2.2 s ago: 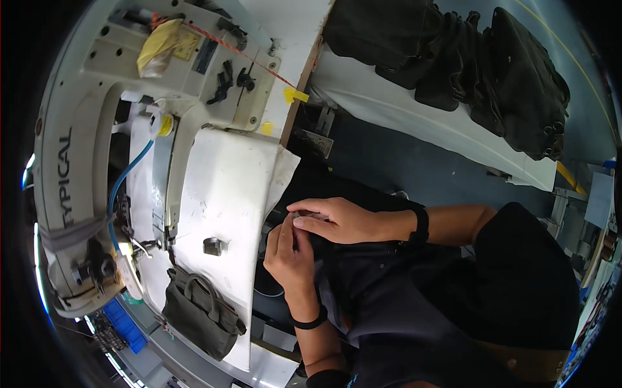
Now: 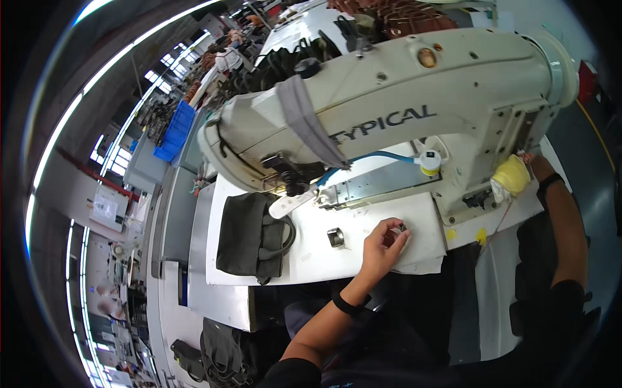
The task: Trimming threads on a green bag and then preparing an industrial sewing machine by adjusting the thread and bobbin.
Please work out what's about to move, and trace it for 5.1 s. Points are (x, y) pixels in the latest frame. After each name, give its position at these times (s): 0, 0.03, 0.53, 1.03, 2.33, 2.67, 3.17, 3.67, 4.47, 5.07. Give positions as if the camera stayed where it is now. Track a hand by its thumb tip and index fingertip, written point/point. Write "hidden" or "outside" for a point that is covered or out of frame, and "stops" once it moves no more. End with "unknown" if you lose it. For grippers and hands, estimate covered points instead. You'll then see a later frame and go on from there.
metal bobbin case: (399, 229) (400, 228) (389, 226) (397, 226) (391, 228) (387, 224) (417, 241) (519, 209) hidden hidden
left hand: (406, 234)/(400, 223) (406, 234)/(400, 223) (393, 230)/(389, 222) (402, 231)/(396, 222) (395, 232)/(390, 222) (388, 226)/(385, 221) (420, 243)/(416, 235) (525, 199)/(526, 202) (515, 150)/(517, 160) (515, 159)/(515, 160)
right hand: (518, 140)/(516, 138) (516, 139)/(514, 137) (519, 125)/(518, 108) (510, 150)/(511, 137) (505, 141)/(503, 129) (503, 139)/(493, 131) (497, 117)/(494, 116) (497, 137)/(497, 127) (501, 138)/(507, 154) (495, 132)/(502, 135)

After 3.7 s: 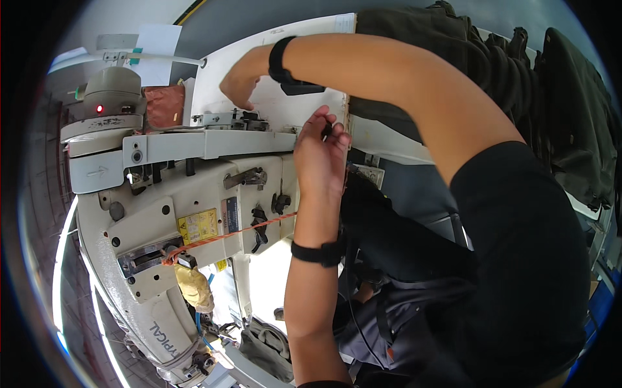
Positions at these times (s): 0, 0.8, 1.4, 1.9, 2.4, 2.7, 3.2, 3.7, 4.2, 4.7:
left hand: (317, 115)/(325, 109) (263, 95)/(279, 92) (275, 97)/(282, 91) (281, 98)/(284, 88) (284, 97)/(287, 90) (290, 95)/(293, 88) (299, 70)/(298, 69) (299, 59)/(300, 58) (279, 76)/(281, 72) (294, 86)/(292, 78)
right hand: (248, 108)/(244, 97) (243, 113)/(268, 104) (244, 106)/(249, 99) (243, 111)/(247, 106) (252, 109)/(256, 108) (250, 123)/(267, 102) (413, 218)/(409, 214) (352, 290)/(332, 288) (365, 211)/(356, 201) (421, 198)/(416, 191)

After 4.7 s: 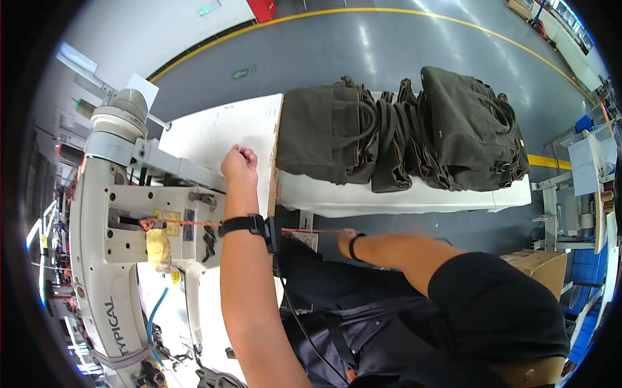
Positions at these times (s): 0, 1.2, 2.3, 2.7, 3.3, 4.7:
blue thread snips: hidden (250, 135) (245, 160) (366, 156) (221, 137) (236, 122)
left hand: (238, 150)/(237, 144) (210, 146)/(212, 141) (214, 140)/(217, 138) (217, 137)/(218, 135) (210, 143)/(214, 140) (305, 245)/(323, 243)
right hand: (353, 249)/(348, 244) (251, 143)/(252, 138) (259, 162)/(256, 159) (363, 161)/(356, 163) (218, 140)/(216, 138) (247, 134)/(244, 126)

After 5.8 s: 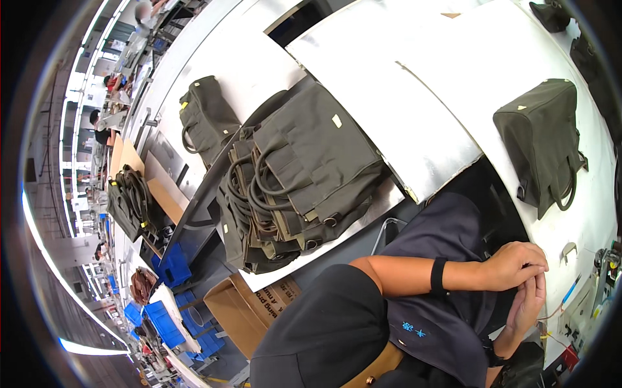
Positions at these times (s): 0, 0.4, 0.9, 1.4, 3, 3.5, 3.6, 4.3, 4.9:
metal bobbin case: hidden hidden hidden (521, 273) (524, 293) (573, 183) (576, 174) (595, 241) hidden
left hand: (540, 268)/(544, 266) (545, 282)/(548, 281) (535, 304)/(538, 300) (534, 241)/(533, 260) (524, 297)/(546, 259) (567, 195)/(574, 184) (572, 184)/(577, 170) (595, 243)/(596, 233) (584, 264)/(595, 243)
right hand: (532, 272)/(535, 256) (549, 286)/(546, 273) (554, 303)/(554, 291) (517, 280)/(530, 269) (547, 284)/(550, 284) (567, 274)/(572, 261) (574, 272)/(578, 259) (593, 274)/(594, 264) (590, 274)/(591, 263)

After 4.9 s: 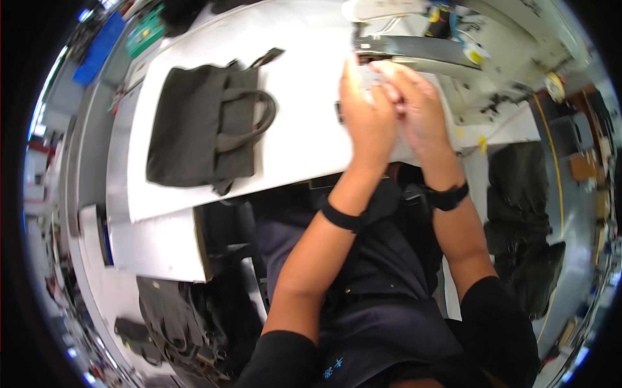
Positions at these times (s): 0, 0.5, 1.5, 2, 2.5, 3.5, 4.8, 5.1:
left hand: (374, 83)/(355, 57) (348, 70)/(341, 60) (331, 65)/(336, 64) (335, 59)/(336, 56) (330, 59)/(328, 53) (345, 51)/(337, 49) (268, 41)/(277, 41) (338, 115)/(332, 79)
right hand: (392, 71)/(377, 68) (375, 81)/(367, 78) unknown

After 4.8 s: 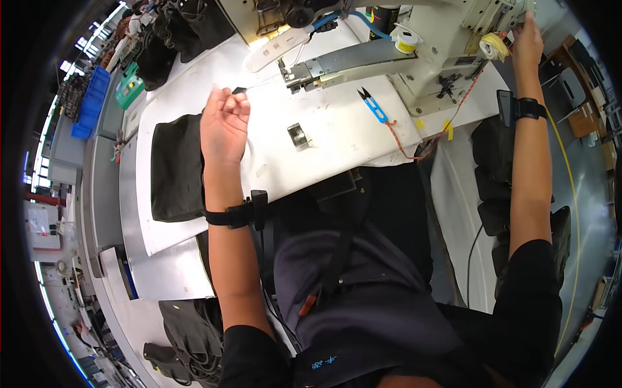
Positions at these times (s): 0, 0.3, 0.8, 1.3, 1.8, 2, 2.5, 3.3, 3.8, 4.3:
curved metal hook cover: (298, 136) (298, 136) (306, 137) (307, 113) (283, 85) (286, 84) (296, 76) stops
sewing machine handwheel: (520, 12) (523, 10) (524, 2) outside outside outside outside (523, 1) (522, 13) (526, 6)
left hand: (220, 91)/(229, 89) (290, 139)/(280, 109) (310, 152)/(305, 124) (312, 125)/(306, 97) (291, 103)/(278, 64) (293, 103)/(286, 75) (300, 100)/(289, 74) (309, 94)/(302, 78) (246, 75)/(255, 69) (215, 67)/(225, 67)

